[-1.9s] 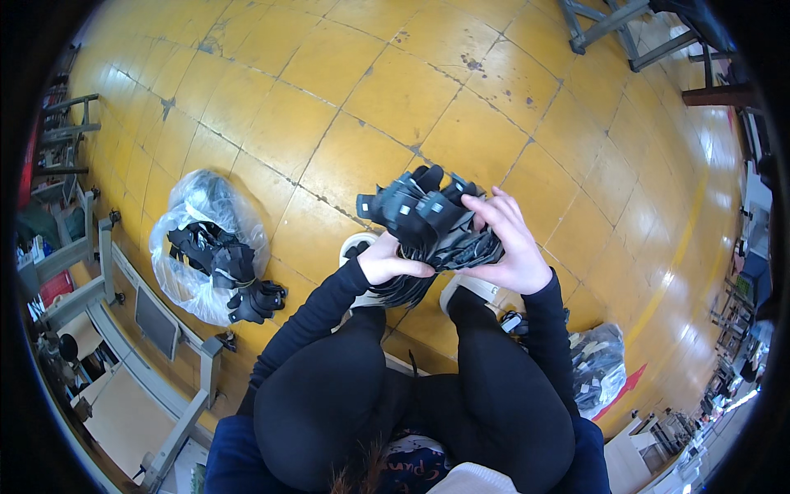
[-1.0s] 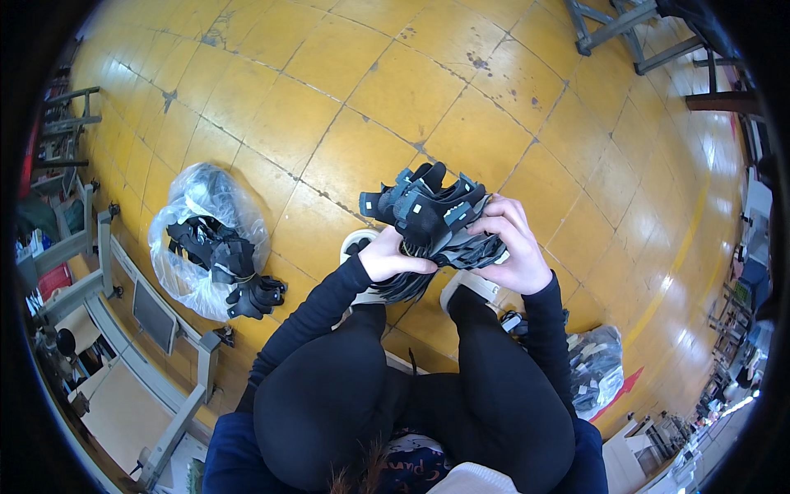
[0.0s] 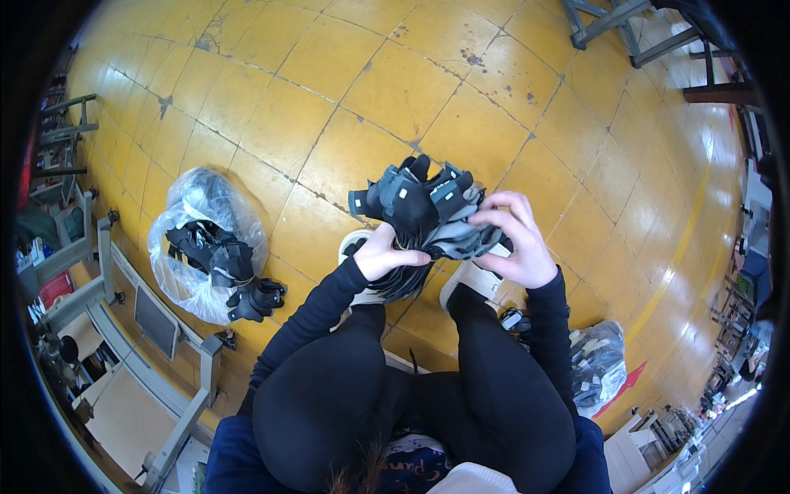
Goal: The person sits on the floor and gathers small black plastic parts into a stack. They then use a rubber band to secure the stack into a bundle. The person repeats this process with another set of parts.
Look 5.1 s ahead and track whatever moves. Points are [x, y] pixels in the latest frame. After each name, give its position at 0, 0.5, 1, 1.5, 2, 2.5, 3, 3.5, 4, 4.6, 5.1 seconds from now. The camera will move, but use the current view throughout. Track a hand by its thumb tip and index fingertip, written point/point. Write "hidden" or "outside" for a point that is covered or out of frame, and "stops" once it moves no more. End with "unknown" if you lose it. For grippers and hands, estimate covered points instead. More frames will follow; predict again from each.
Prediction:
stack of black curved parts: [416, 226] [397, 216] [404, 228] [413, 222] [356, 200] [325, 189] [338, 233] [376, 244] [392, 248] [388, 221] [341, 196]
yellow rubber band: hidden [399, 214] [408, 230] [395, 235] [383, 240] [316, 177] [416, 215] [378, 254] [401, 268] [404, 265] [390, 241]
left hand: [423, 259]/[417, 220] [372, 211]/[416, 201] [381, 225]/[414, 218] [420, 224]/[420, 205] [335, 193]/[361, 184] [295, 183]/[338, 175] [302, 233]/[352, 198] [345, 241]/[405, 197] [368, 248]/[408, 216] [369, 217]/[389, 196] [322, 192]/[334, 179]
right hand: [479, 254]/[478, 218] [467, 231]/[470, 222] [436, 234]/[437, 230] [421, 284]/[428, 280] [437, 235]/[440, 236] [423, 264]/[424, 262] [470, 205]/[463, 209] [411, 256]/[403, 248] [426, 274]/[431, 270] [425, 306]/[468, 292] [413, 277]/[419, 273]

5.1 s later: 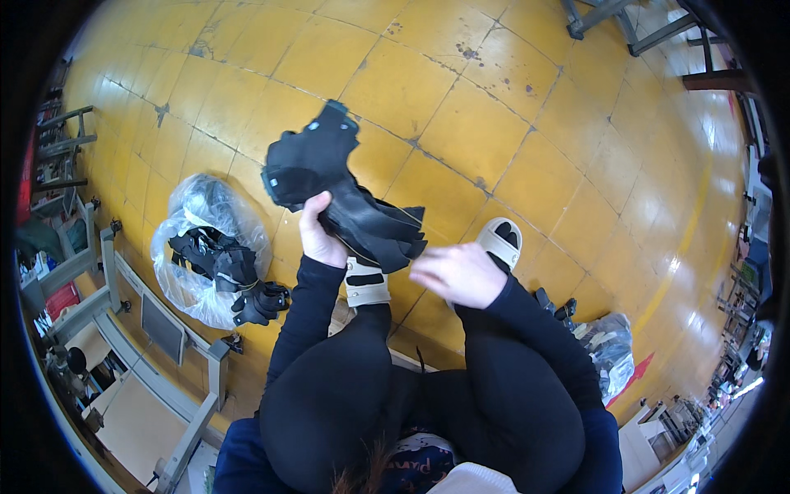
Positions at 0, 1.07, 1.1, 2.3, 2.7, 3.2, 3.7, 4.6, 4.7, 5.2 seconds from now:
stack of black curved parts: [342, 198] [403, 246] [408, 249] [416, 250] stops
single black Y-shaped part: hidden hidden hidden [468, 207] [499, 184] stops
left hand: [323, 194]/[334, 180] [392, 243]/[398, 238] [400, 246]/[405, 242] [423, 251]/[421, 240] [399, 250]/[380, 253] [410, 245]/[411, 240] [414, 253]/[418, 249] [399, 252]/[412, 247] [395, 247]/[405, 240] [392, 240]/[403, 230]
right hand: [417, 276]/[423, 272] [537, 270]/[541, 264] [531, 262]/[534, 253] [483, 201]/[483, 197] [520, 190]/[530, 177] [455, 226]/[447, 214] [449, 236]/[447, 224] [444, 257]/[443, 250] [443, 255]/[443, 250] [444, 262]/[441, 256]

